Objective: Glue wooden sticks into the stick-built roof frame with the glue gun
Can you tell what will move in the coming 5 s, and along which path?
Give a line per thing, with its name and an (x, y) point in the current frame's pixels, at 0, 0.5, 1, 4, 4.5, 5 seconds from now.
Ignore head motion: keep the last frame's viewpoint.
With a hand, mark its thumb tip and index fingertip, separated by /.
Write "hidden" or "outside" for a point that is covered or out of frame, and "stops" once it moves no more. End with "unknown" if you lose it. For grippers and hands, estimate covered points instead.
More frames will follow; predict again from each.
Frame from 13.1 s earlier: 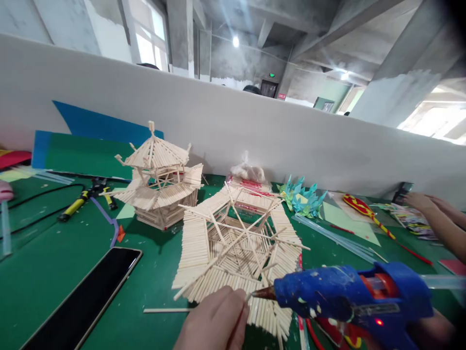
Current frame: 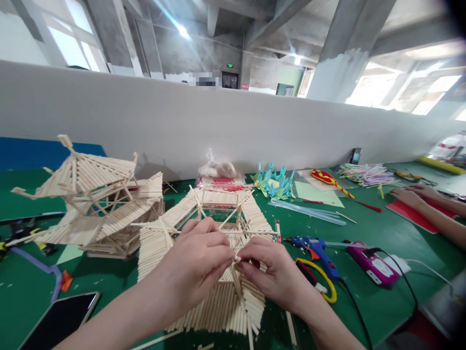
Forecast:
blue hot glue gun: (317, 250) (317, 250) (317, 250) hidden hidden (301, 257)
thin wooden stick: (234, 259) (235, 259) (234, 256) (228, 252) stops
left hand: (229, 254)/(232, 268) (229, 257)/(229, 273) (229, 258)/(236, 269) (210, 270)/(223, 261) stops

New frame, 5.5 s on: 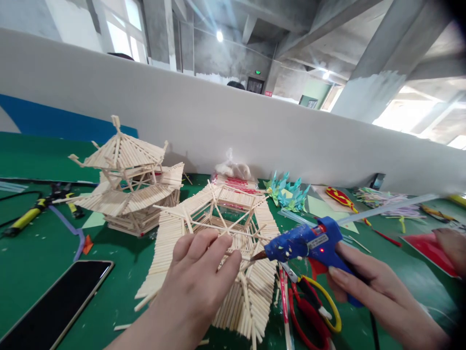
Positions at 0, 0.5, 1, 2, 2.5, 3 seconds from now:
blue hot glue gun: (312, 244) (301, 232) (302, 233) (344, 238) (325, 258) hidden
thin wooden stick: (234, 256) (234, 256) (235, 257) (233, 251) (222, 270) (222, 270)
right hand: (329, 271)/(330, 281) (318, 247)/(307, 250) (318, 249)/(302, 239) (357, 262)/(354, 269) (329, 268)/(331, 267) (311, 249)/(304, 241)

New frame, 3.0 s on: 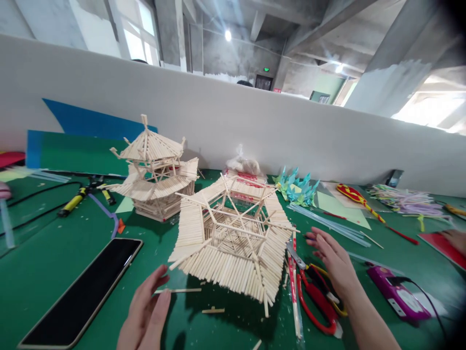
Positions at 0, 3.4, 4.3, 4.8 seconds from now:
thin wooden stick: (178, 291) (178, 291) (201, 256) (215, 235)
left hand: (164, 283)/(165, 264) (177, 271)/(179, 266) unknown
right hand: (318, 235)/(311, 230) (266, 313)/(260, 295) unknown

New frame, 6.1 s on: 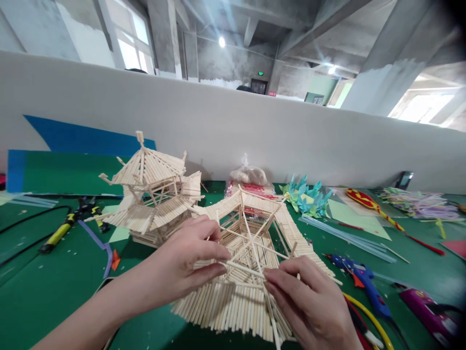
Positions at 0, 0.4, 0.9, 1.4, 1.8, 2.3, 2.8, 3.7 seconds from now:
thin wooden stick: (242, 268) (251, 268) (253, 266) (253, 266) (252, 265) (249, 264) (267, 267) (268, 268)
left hand: (224, 260)/(233, 263) (227, 258)/(229, 268) (227, 257)/(229, 267) (228, 256)/(231, 267) (227, 255)/(232, 267) (235, 259)/(242, 259) (261, 265)/(263, 274) (260, 266)/(266, 278)
right hand: (274, 287)/(263, 274) (272, 283)/(267, 258) (273, 272)/(261, 263) (272, 274)/(263, 267) (270, 273)/(260, 261) (271, 272)/(262, 263) (272, 272)/(264, 260) (280, 273)/(272, 267)

